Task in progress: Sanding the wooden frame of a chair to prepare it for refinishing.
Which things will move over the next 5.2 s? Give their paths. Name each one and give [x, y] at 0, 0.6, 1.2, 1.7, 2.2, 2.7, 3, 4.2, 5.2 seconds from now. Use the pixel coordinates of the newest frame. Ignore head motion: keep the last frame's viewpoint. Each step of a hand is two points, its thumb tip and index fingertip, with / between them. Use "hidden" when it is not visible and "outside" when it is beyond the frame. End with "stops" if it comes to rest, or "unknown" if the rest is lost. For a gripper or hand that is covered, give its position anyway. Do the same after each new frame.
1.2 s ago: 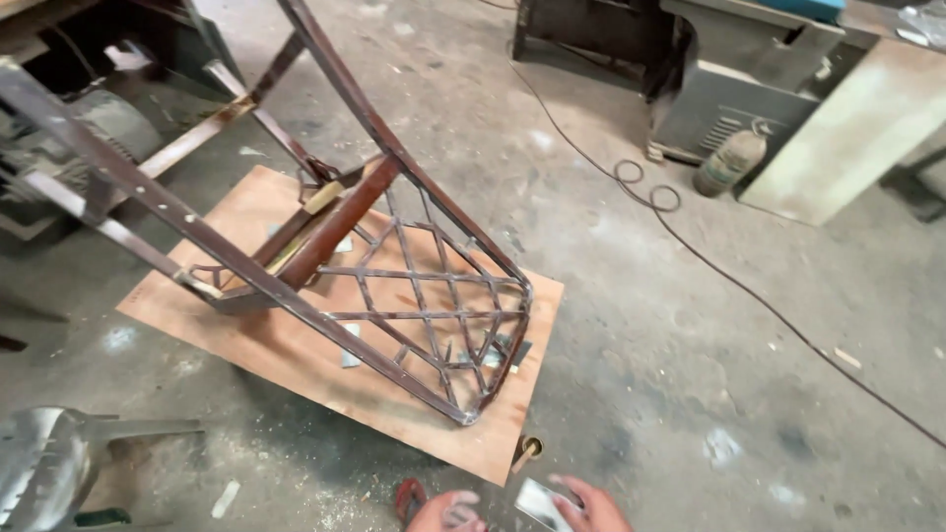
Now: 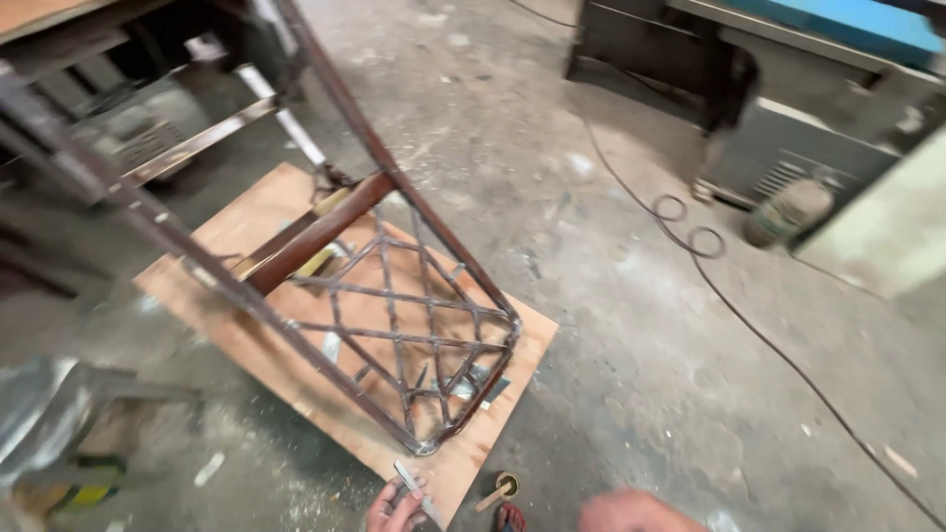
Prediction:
folded gray sandpaper: [417, 494] outside outside [359, 522] [285, 383] [114, 226] [111, 214] [137, 226] [18, 120]
left hand: [422, 486]/[419, 473] outside/[312, 531] outside [354, 507]/[348, 498] [271, 375]/[288, 371] [120, 214]/[131, 236] [115, 199]/[126, 231] [122, 197]/[139, 227] [22, 96]/[21, 128]

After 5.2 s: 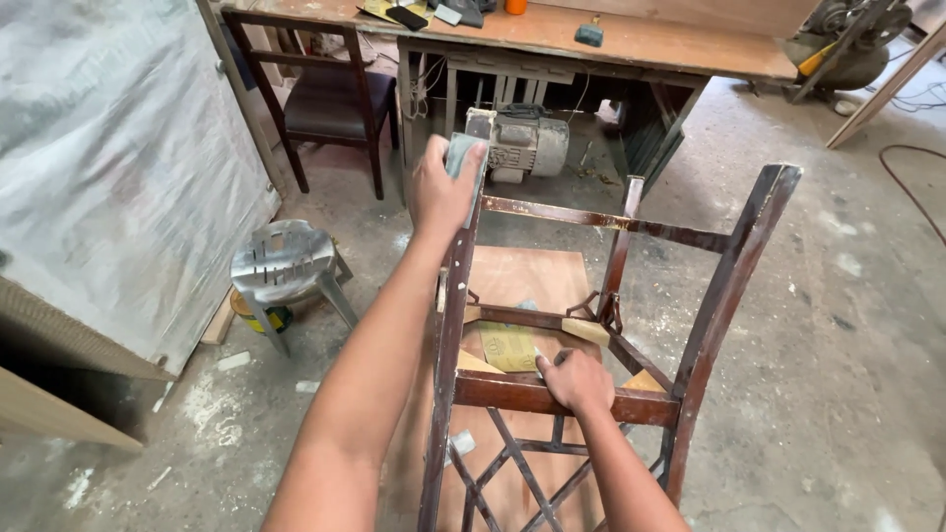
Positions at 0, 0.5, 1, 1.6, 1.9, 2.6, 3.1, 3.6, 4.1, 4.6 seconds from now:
folded gray sandpaper: [464, 154] [448, 240] [464, 173] [468, 185] [463, 214] [458, 171] [452, 164] [456, 212] [475, 148] [455, 275]
left hand: [485, 142]/[459, 158] [460, 221]/[445, 241] [474, 162]/[457, 175] [472, 177]/[454, 154] [480, 220]/[452, 200] [459, 207]/[483, 168] [462, 196]/[477, 163] [467, 230]/[474, 199] [525, 220]/[485, 143] [503, 329]/[466, 262]

